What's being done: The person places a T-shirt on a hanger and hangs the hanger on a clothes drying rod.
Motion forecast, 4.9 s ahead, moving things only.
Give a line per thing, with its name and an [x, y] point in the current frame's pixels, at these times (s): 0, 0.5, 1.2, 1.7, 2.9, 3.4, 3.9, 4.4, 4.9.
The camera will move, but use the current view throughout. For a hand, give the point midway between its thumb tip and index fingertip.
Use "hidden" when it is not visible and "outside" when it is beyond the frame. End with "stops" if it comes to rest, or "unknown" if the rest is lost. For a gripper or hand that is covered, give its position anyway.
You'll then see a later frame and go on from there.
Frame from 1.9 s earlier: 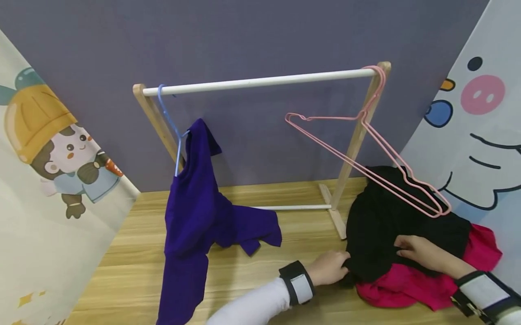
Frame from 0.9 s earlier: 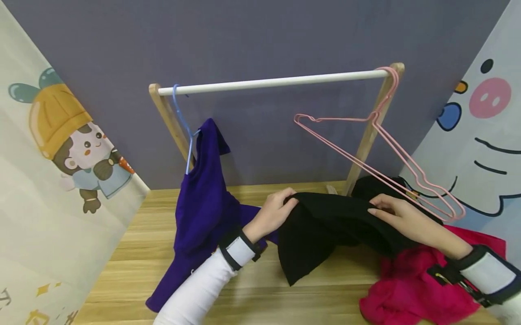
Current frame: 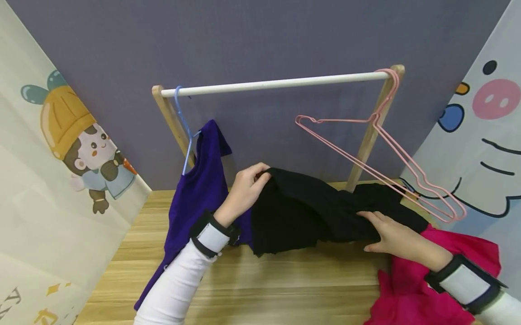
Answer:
black T-shirt: [322, 211] [313, 208] [314, 212] [303, 214] [270, 239] [281, 259] [283, 263] [289, 262] [296, 252]
left hand: [273, 174] [262, 171] [260, 165] [246, 160] [254, 167] [287, 199] [282, 204] [268, 237] [264, 227]
right hand: [365, 233] [386, 207] [363, 213] [355, 203] [307, 250] [289, 211] [300, 223] [324, 221] [345, 213]

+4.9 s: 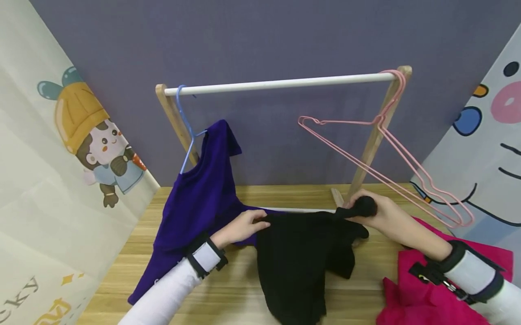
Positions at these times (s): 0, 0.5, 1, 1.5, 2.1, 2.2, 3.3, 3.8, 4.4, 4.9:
black T-shirt: [301, 253] [303, 234] [302, 226] [306, 241] [310, 263] stops
pink hanger: [381, 154] [381, 154] [381, 154] [381, 154] [381, 154] [381, 154] [378, 151] [382, 146] [395, 138] [391, 170]
left hand: [269, 227] [260, 197] [245, 181] [263, 206] [271, 218] [271, 219] [273, 223] [272, 222] [270, 218] [266, 214]
right hand: [352, 215] [380, 221] [390, 214] [389, 237] [428, 177] [427, 176] [385, 144] [397, 134] [412, 129] [414, 159]

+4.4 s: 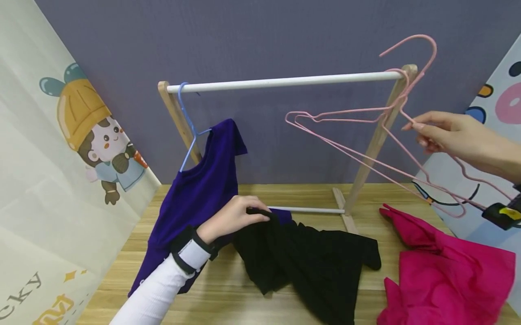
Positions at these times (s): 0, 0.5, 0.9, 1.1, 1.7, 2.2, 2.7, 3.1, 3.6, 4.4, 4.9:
black T-shirt: [311, 262] [308, 260] [308, 260] [308, 260] [309, 261] [310, 262] [311, 262] [310, 260] [311, 258] [311, 252] [305, 250]
pink hanger: [399, 137] [394, 170] [396, 186] [395, 191] [380, 198] [352, 206] [333, 213] [321, 216] [315, 215] [311, 207] [303, 201]
left hand: [272, 217] [268, 213] [266, 212] [266, 213] [271, 218] [282, 220] [296, 219] [306, 216] [313, 209] [308, 201] [301, 197]
right hand: [416, 129] [418, 159] [422, 176] [422, 182] [404, 194] [376, 205] [356, 212] [342, 218] [333, 216] [340, 220] [333, 249]

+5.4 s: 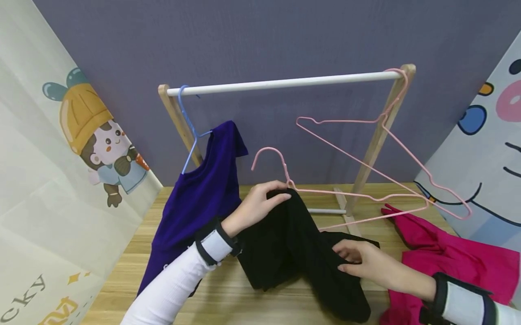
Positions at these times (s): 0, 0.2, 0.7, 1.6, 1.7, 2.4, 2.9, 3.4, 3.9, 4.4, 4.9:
black T-shirt: [303, 247] [302, 247] [308, 241] [311, 248] [310, 248] [310, 253] [308, 255] [309, 255] [305, 253] [308, 251] [317, 251]
pink hanger: [296, 197] [290, 195] [283, 196] [284, 212] [285, 212] [299, 221] [305, 223] [306, 222] [307, 214] [327, 208] [337, 209]
left hand: [293, 193] [288, 191] [281, 199] [284, 218] [287, 219] [300, 224] [306, 228] [306, 227] [289, 223] [266, 229] [259, 218]
right hand: [338, 262] [346, 263] [386, 239] [399, 230] [395, 228] [359, 228] [340, 240] [341, 239] [348, 230] [368, 225] [384, 236]

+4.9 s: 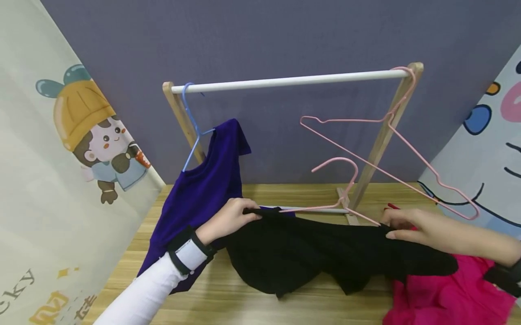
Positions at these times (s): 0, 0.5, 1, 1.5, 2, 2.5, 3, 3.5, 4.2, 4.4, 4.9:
black T-shirt: [322, 251] [317, 252] [307, 249] [299, 240] [301, 217] [294, 217] [290, 216] [290, 219] [286, 220] [286, 221] [296, 224]
pink hanger: [342, 209] [327, 213] [307, 201] [294, 178] [295, 123] [278, 112] [275, 118] [265, 132] [258, 135] [258, 136] [263, 136]
left hand: [263, 217] [254, 197] [257, 179] [255, 174] [255, 185] [247, 195] [246, 211] [248, 215] [244, 217] [245, 219] [247, 221]
right hand: [390, 236] [382, 258] [351, 261] [328, 243] [311, 188] [282, 159] [277, 157] [268, 169] [257, 174] [257, 178] [275, 205]

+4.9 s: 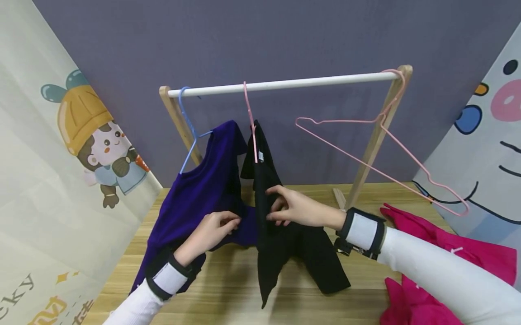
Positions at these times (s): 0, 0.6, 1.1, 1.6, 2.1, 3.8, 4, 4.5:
magenta T-shirt: [448, 253] [448, 253] [448, 253] [448, 253] [448, 253] [453, 272] [448, 270] [434, 270]
left hand: [241, 223] [245, 229] [247, 243] [252, 262] [273, 309] [379, 308] [381, 306] [382, 299]
right hand: [269, 206] [294, 232] [306, 251] [327, 251] [363, 274] [416, 310] [407, 306] [400, 289]

